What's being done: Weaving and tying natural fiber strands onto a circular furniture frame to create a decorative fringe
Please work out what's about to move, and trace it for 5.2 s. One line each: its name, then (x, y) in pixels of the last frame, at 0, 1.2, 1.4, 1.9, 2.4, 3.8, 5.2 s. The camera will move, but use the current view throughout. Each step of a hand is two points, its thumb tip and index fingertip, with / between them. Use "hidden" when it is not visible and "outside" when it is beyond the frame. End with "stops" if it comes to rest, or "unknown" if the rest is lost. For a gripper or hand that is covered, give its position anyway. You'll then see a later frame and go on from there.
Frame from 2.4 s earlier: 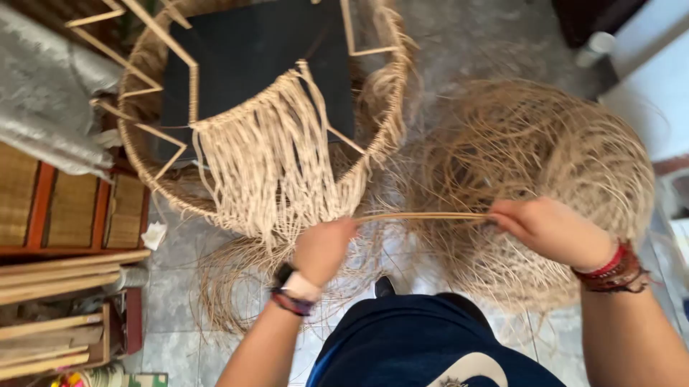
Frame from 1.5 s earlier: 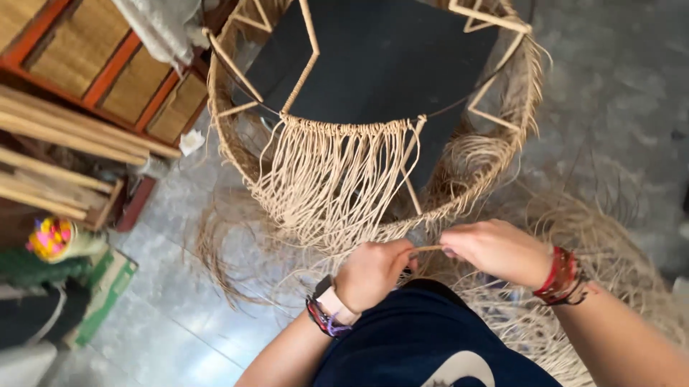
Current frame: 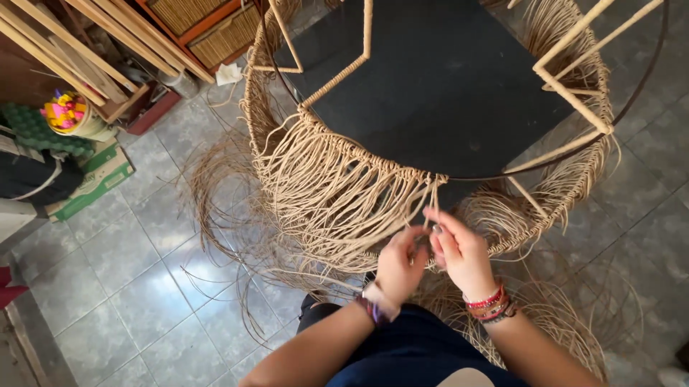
long tan fiber strand: (434, 202) (434, 206) (433, 209) (427, 212) (430, 216) (425, 217) (421, 204)
left hand: (426, 251)/(430, 230) (414, 217)/(424, 208) (429, 234)/(441, 215) (439, 231)/(439, 257) (413, 253)/(425, 240) (440, 295)/(435, 309) (419, 221)/(433, 232)
right hand: (442, 229)/(426, 212) (450, 211)/(444, 207) (450, 210)/(442, 204) (434, 222)/(428, 216) (442, 216)/(435, 210) (431, 212)/(427, 207) (428, 207)/(426, 202)

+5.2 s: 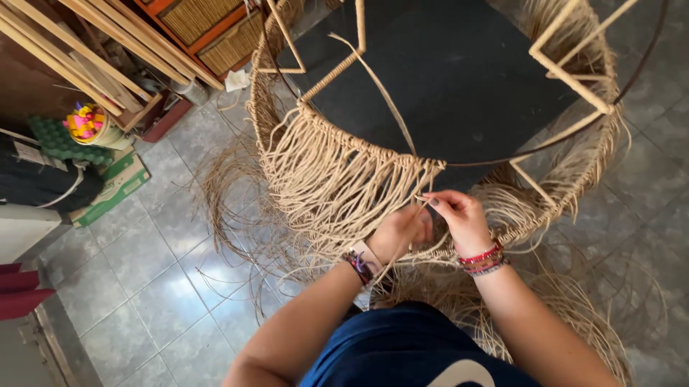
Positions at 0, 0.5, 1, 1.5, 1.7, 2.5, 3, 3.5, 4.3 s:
long tan fiber strand: (421, 197) (418, 202) (418, 206) (418, 211) (439, 182) (431, 181) (426, 198) (415, 197) (415, 197)
left hand: (420, 214)/(434, 224) (423, 224)/(431, 228) (406, 269)/(386, 272) (441, 194)/(436, 187) (435, 167)/(442, 168) (425, 111)/(426, 134) (413, 139)/(428, 142) (403, 224)/(417, 223) (408, 340)/(422, 344)
right hand: (427, 199)/(425, 194) (428, 199)/(426, 193) (430, 199)/(425, 194) (439, 188)/(435, 196) (455, 188)/(447, 186) (450, 225)/(442, 223) (437, 227)/(425, 226) (446, 183)/(444, 171) (431, 376)/(441, 355)

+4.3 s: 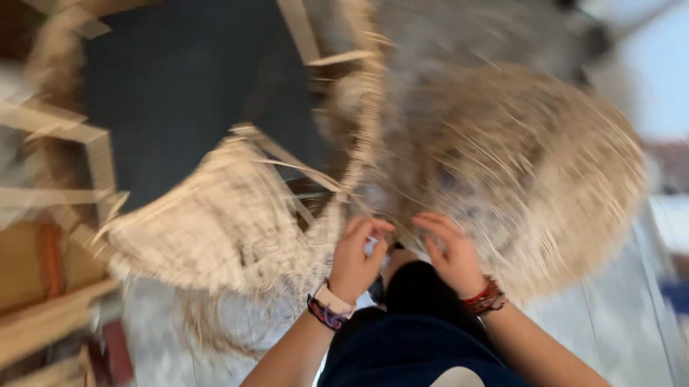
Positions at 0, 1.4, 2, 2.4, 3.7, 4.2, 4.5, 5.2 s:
long tan fiber strand: hidden (526, 264) (590, 329) (649, 377) outside outside outside outside
left hand: (383, 242)/(391, 232) (529, 268)/(532, 269) (600, 292)/(621, 315) outside outside outside outside outside
right hand: (426, 239)/(411, 220) (525, 268)/(528, 263) (588, 347)/(596, 336) (681, 379)/(651, 360) outside outside outside outside

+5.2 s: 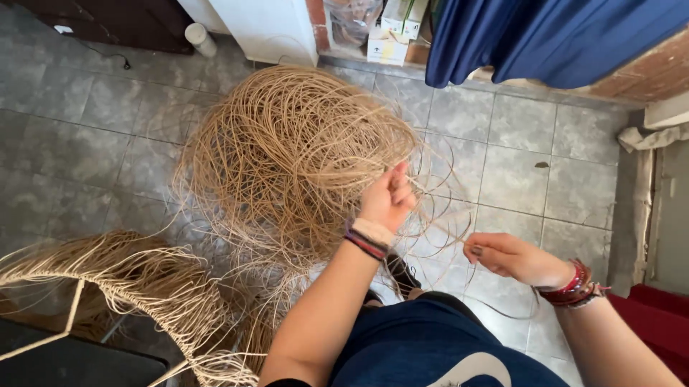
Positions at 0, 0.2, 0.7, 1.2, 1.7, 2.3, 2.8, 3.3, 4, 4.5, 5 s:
long tan fiber strand: (447, 231) (433, 205) (436, 195) (448, 226) (448, 218) (411, 189) (396, 175) (396, 173) (414, 215) (388, 213) (385, 213)
left hand: (391, 169)/(405, 167) (424, 199)/(433, 209) (408, 201)/(427, 198) (353, 158)/(360, 161) (325, 146)/(332, 147) (383, 152)/(394, 157) (375, 150)/(385, 153) (382, 157)/(391, 159) (327, 148)/(339, 154) (407, 214)/(415, 217) (373, 211)/(383, 183)
right hand: (474, 249)/(458, 257) (454, 197)/(427, 207) (442, 192)/(434, 181) (484, 238)/(471, 235) (469, 220)/(463, 230) (421, 188)/(420, 203) (412, 186)/(403, 186) (406, 184)/(402, 190) (428, 218)/(429, 231) (371, 198)/(351, 204) (390, 211)/(394, 234)

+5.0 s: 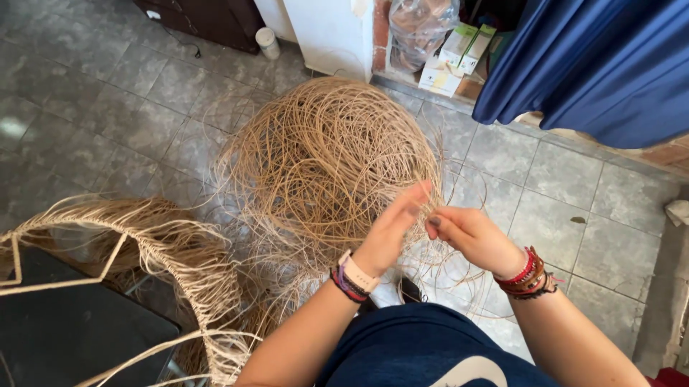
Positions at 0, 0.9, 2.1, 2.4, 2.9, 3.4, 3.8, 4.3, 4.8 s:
long tan fiber strand: (427, 218) (483, 247) (357, 286) (305, 317) (218, 384) outside (128, 377) (107, 381) outside
left hand: (416, 214)/(430, 191) (469, 276)/(454, 265) (361, 306)/(351, 293) (298, 374)/(269, 355) outside outside outside outside outside
right hand: (433, 217)/(432, 240) (506, 254)/(503, 258) (367, 283)/(370, 277) (322, 281)/(326, 274) (226, 351)/(240, 344) (167, 376)/(174, 376) (128, 355)/(130, 367) (101, 339)/(117, 339) (56, 360)/(61, 373)

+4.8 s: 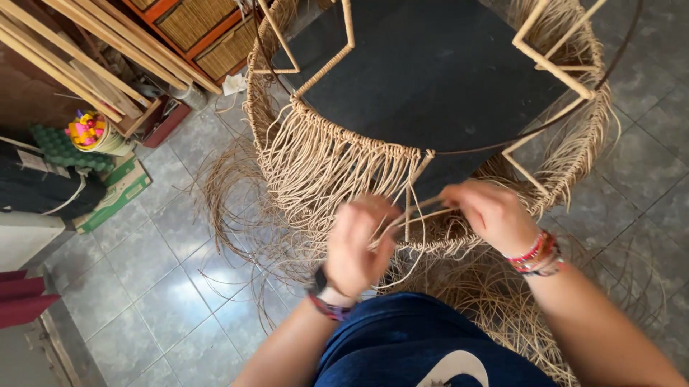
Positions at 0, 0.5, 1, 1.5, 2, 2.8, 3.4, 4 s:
long tan fiber strand: (416, 209) (423, 168) (419, 175) (435, 167) (421, 185) (419, 194) (415, 199) (414, 199)
left hand: (403, 231)/(405, 209) (419, 198)/(414, 165) (420, 210)/(426, 208) (427, 151)/(422, 155) (424, 226)/(422, 224) (432, 239)/(435, 253) (435, 242)/(445, 254) (427, 260)/(431, 266)
right hand: (457, 194)/(441, 192) (422, 137)/(425, 143) (428, 188)/(422, 164) (444, 188)/(443, 182) (433, 195)/(426, 196) (423, 189)/(419, 191) (418, 185)/(413, 186) (419, 186)/(414, 186)

